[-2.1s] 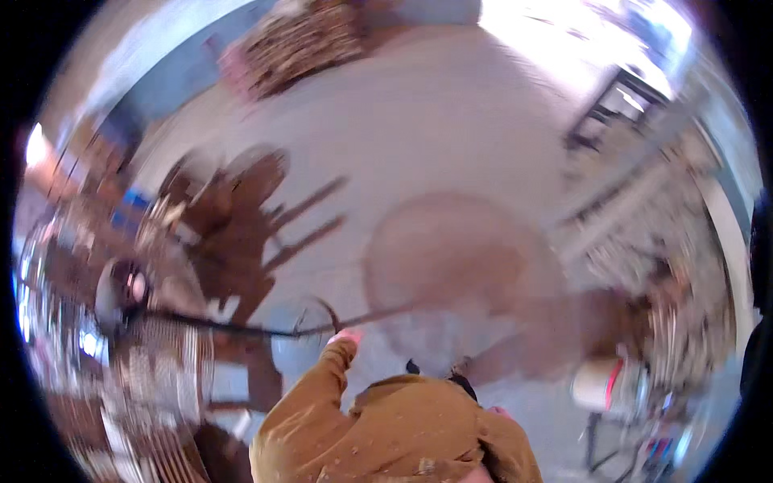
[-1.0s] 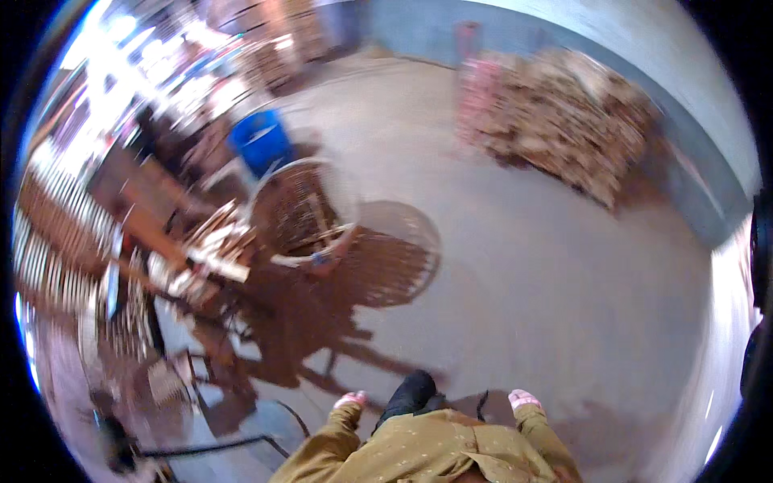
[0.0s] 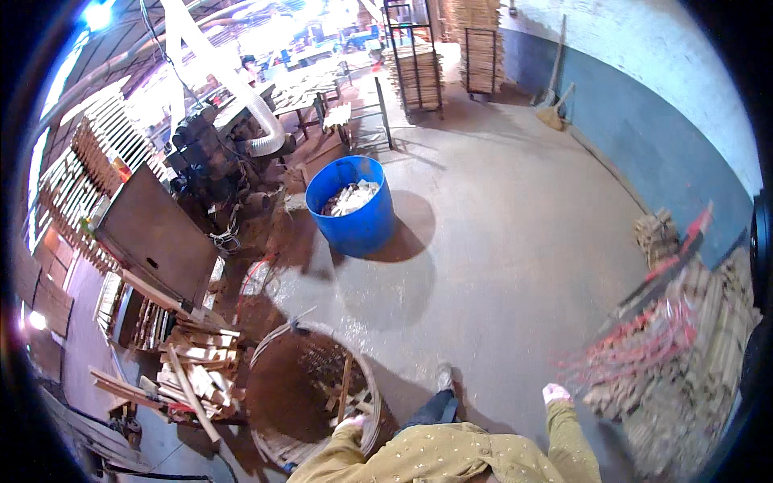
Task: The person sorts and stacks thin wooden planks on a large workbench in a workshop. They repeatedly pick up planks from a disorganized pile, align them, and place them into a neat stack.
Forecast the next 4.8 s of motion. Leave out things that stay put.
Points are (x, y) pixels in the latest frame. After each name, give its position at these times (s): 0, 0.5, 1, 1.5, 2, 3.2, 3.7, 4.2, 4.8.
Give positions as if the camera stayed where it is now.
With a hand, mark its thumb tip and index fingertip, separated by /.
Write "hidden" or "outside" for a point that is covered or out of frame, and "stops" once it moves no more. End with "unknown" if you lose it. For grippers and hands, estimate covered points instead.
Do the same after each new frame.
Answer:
metal cart loaded with short planks: (356, 121) (356, 121) (356, 121) (356, 121) (356, 121) (338, 115) (342, 117) (343, 104) (343, 104)
left hand: (366, 420)/(364, 424) (441, 213)/(434, 219) (391, 200)/(392, 211) (395, 120)/(397, 123) (367, 102)/(377, 106) (365, 104)/(368, 103) (369, 113)/(372, 113) (336, 90)/(332, 94) (326, 78)/(323, 79)
right hand: (549, 390)/(550, 391) (520, 301)/(522, 307) (475, 146)/(478, 149) (458, 136)/(462, 140) (421, 90)/(422, 91) (366, 82)/(361, 84) (369, 81)/(366, 85) (364, 83)/(365, 85) (370, 86)/(374, 88)

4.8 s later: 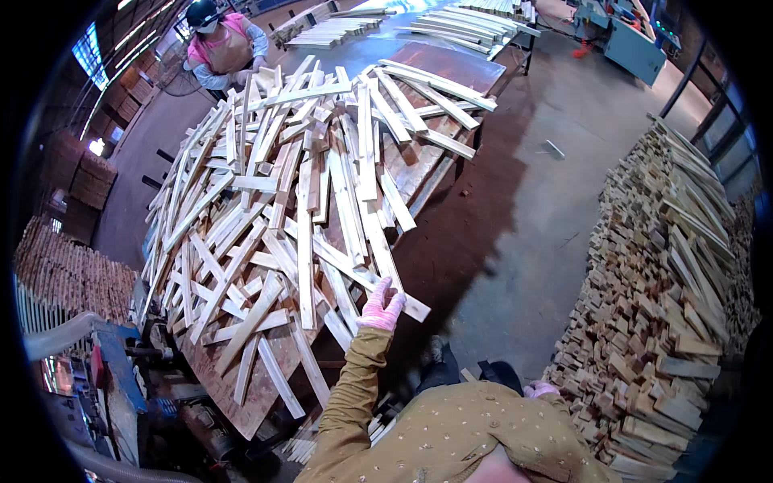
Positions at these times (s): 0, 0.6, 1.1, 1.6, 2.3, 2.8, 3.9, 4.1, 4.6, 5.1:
bundle of long wooden planks: (411, 99) (411, 99) (404, 85) (413, 94) (414, 104) (412, 106) (398, 155) (395, 158) (409, 149) (464, 146)
left hand: (397, 300)/(387, 280) (431, 167)/(411, 158) (402, 125)/(366, 122) (404, 117)/(375, 118) (439, 112)/(415, 119) (459, 108)/(439, 121) (329, 189)/(318, 217) (375, 177)/(367, 204) (399, 161)/(383, 186) (481, 150)/(476, 170)
right hand: (522, 386)/(529, 383) (524, 211)/(525, 208) (446, 90)/(448, 74) (439, 87)/(433, 90) (430, 104)/(425, 109) (428, 115)/(421, 114) (420, 146)/(414, 150) (423, 151)/(421, 160) (441, 144)/(441, 160) (476, 150)/(477, 172)

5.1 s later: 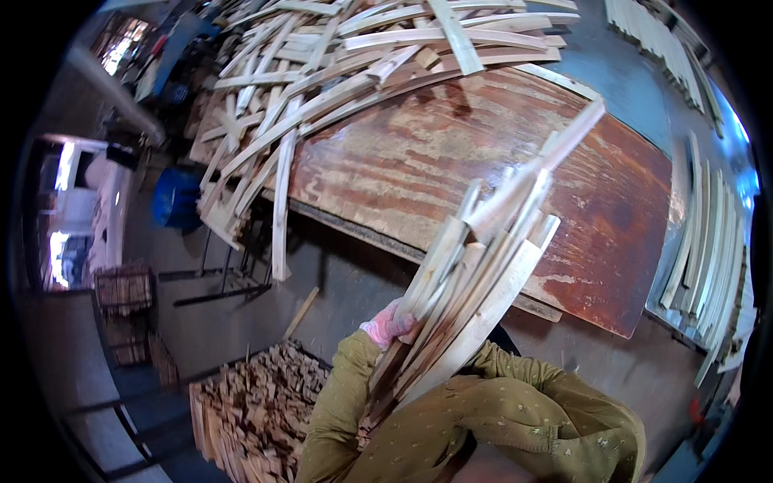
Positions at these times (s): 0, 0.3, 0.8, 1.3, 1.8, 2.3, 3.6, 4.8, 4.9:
bundle of long wooden planks: (465, 284) (424, 317) (380, 410) (672, 374) (679, 162) (538, 240) outside stops
left hand: (412, 315)/(417, 302) (430, 383)/(358, 328) (419, 438)/(334, 403) unknown
right hand: (474, 299)/(434, 301) (415, 298)/(382, 288) (413, 353)/(392, 341) (690, 242)/(671, 192) (603, 186)/(604, 174) (506, 205)/(503, 187) outside outside outside

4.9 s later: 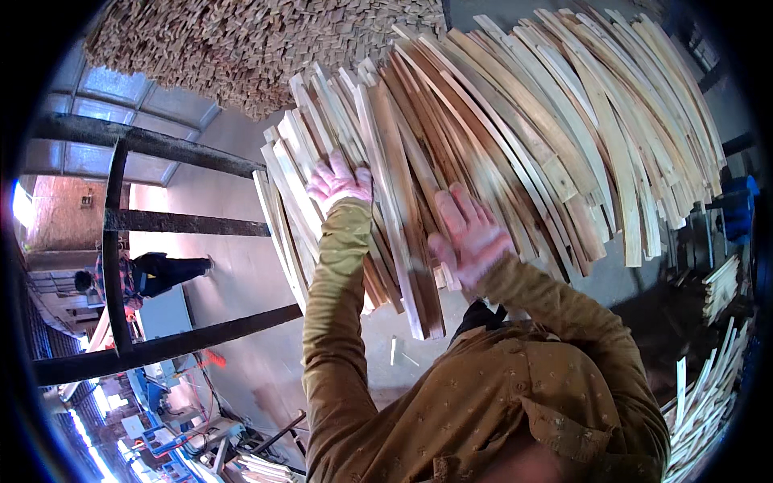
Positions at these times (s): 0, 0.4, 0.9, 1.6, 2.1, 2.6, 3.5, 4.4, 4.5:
bundle of long wooden planks: (362, 205) (366, 190) (555, 206) hidden hidden hidden hidden hidden hidden
left hand: (356, 171)/(326, 156) (378, 155)/(351, 136) (570, 212)/(572, 167) (611, 459)/(621, 459) outside (649, 473)/(648, 467) outside outside outside
right hand: (426, 265)/(418, 226) (455, 253)/(432, 247) (548, 324)/(550, 309) outside outside outside outside outside/(521, 482) (525, 482)/(522, 479)

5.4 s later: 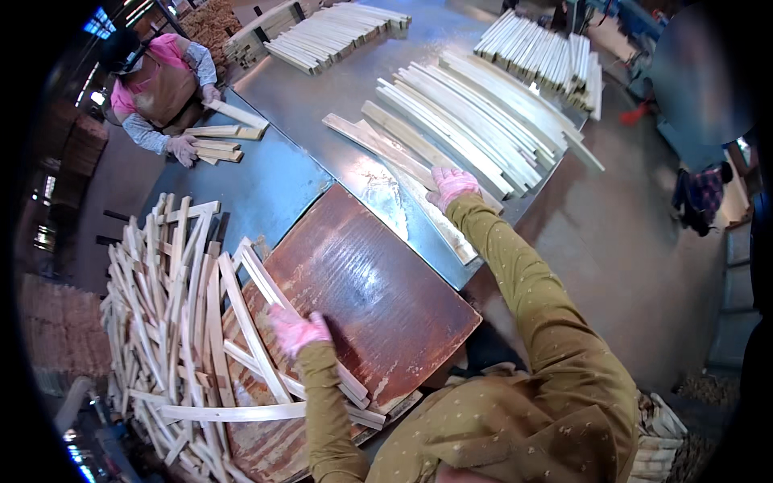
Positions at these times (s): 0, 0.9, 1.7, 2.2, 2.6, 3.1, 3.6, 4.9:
long pale wooden plank: (423, 150) (413, 147) (430, 167) (421, 157) (421, 157) (421, 157) (421, 157) hidden
row of long pale planks: (513, 106) (513, 106) (513, 106) (513, 106) (494, 96) (500, 86) (511, 74) (496, 79)
left hand: (315, 312)/(273, 299) (433, 218)/(414, 232) (457, 189)/(419, 195) (434, 188)/(411, 195) (423, 185)/(412, 199) (515, 121)/(509, 106) (520, 128)/(515, 118) (465, 165)/(437, 185)
right hand: (429, 193)/(437, 171) (456, 207)/(463, 186) (494, 156)/(495, 141) (508, 139)/(510, 144) (530, 107)/(539, 106) (524, 133)/(526, 102) (535, 106)/(538, 85) (528, 117)/(529, 113)

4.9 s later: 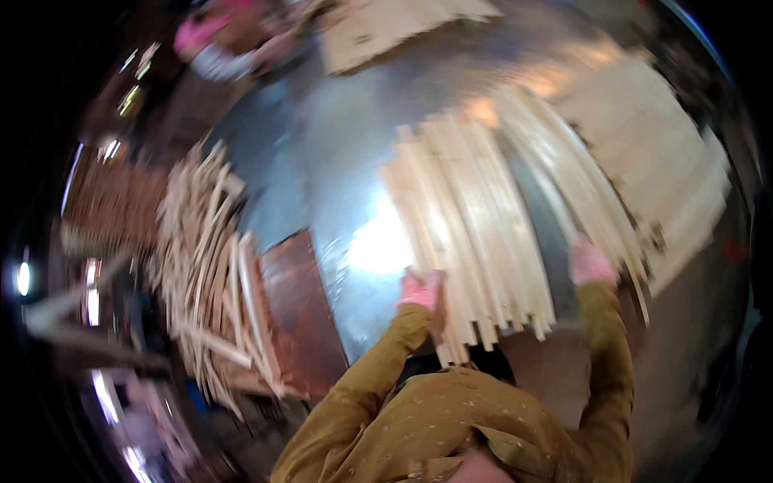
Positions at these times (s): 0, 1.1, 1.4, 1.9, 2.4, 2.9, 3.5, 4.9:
wide pale plank with a knot: (215, 344) (215, 344) (207, 336) (271, 313) (271, 311) (285, 302) (285, 305) (300, 311)
flat pinkish wooden plank: (238, 295) (238, 295) (238, 295) (238, 295) (238, 310) (258, 312) (295, 301) (284, 311)
pair of thin pale planks: (256, 308) (278, 304) (296, 307) (293, 301) (292, 300) (309, 290) (308, 292) (325, 302)
narrow wooden plank: (249, 340) (249, 340) (249, 340) (249, 340) (249, 340) (249, 340) (248, 338) (262, 326)
left hand: (441, 274)/(414, 270) (295, 348)/(293, 342) (236, 347)/(228, 350) (298, 346)/(300, 337) (247, 336)/(260, 333) (275, 346)/(283, 342) (274, 352)/(251, 347) (294, 341)/(302, 336)
right hand: (571, 253)/(582, 243) (307, 337)/(314, 312) (295, 336)/(304, 315) (296, 333)/(311, 313) (294, 332)/(303, 308) (308, 320)/(314, 294) (304, 326)/(315, 298) (322, 338)/(332, 321)

